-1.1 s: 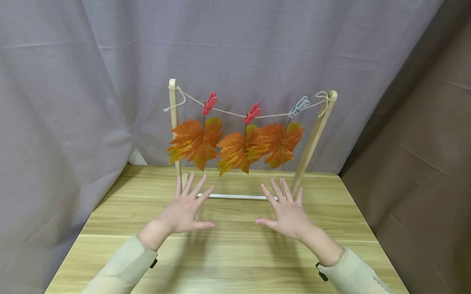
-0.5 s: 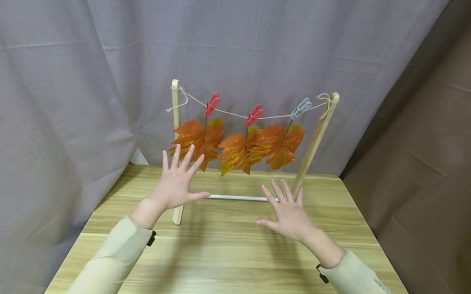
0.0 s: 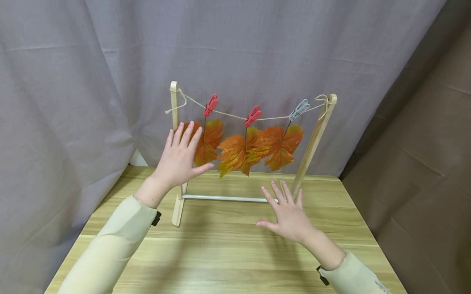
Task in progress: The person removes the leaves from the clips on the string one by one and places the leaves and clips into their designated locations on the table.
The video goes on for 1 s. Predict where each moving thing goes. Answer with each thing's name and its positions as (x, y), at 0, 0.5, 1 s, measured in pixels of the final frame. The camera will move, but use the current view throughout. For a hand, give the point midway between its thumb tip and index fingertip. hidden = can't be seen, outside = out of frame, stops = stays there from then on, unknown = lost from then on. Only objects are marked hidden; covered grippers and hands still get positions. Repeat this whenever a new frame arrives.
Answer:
left hand: (215, 147) (215, 129) (214, 129)
right hand: (267, 204) (268, 204) (270, 193)

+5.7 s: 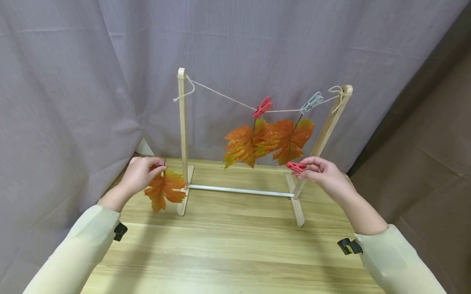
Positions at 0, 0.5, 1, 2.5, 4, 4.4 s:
orange maple leaf: (165, 189) (153, 210) (152, 220) (152, 225) (161, 230) (161, 230)
red clothespin: (296, 167) (302, 191) (305, 210) (304, 235) stops
left hand: (174, 169) (170, 189) (175, 205) (185, 213) (217, 146) (237, 132)
right hand: (306, 169) (311, 194) (316, 215) (316, 230) (303, 148) (291, 121)

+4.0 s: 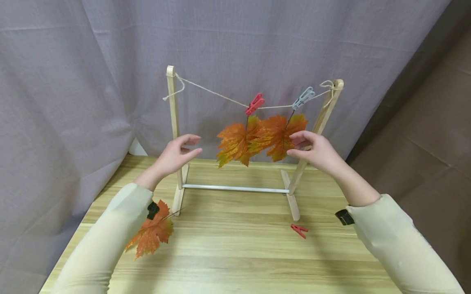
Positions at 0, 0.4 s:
left hand: (210, 144) (230, 130)
right hand: (296, 144) (283, 118)

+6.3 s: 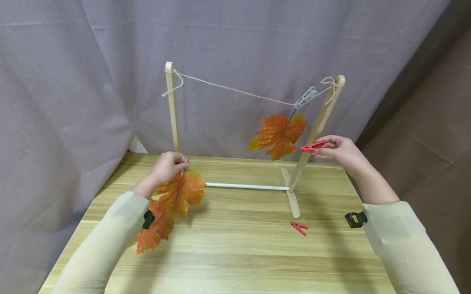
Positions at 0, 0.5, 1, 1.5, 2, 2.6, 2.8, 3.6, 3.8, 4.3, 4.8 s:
orange-yellow maple leaf: (180, 191) (169, 199) (150, 211) (146, 217) (147, 217) (146, 216) (146, 216) (157, 222) stops
red clothespin: (312, 147) (315, 157) (316, 172) (315, 194) (312, 209) (310, 218) (309, 219) stops
left hand: (196, 166) (189, 173) (179, 184) (176, 196) (174, 205) (178, 203) (178, 203) (186, 183) (192, 176) (216, 152) (244, 128)
right hand: (321, 148) (325, 156) (326, 169) (324, 191) (321, 208) (318, 219) (318, 220) (328, 197) (332, 184) (343, 145) (340, 107)

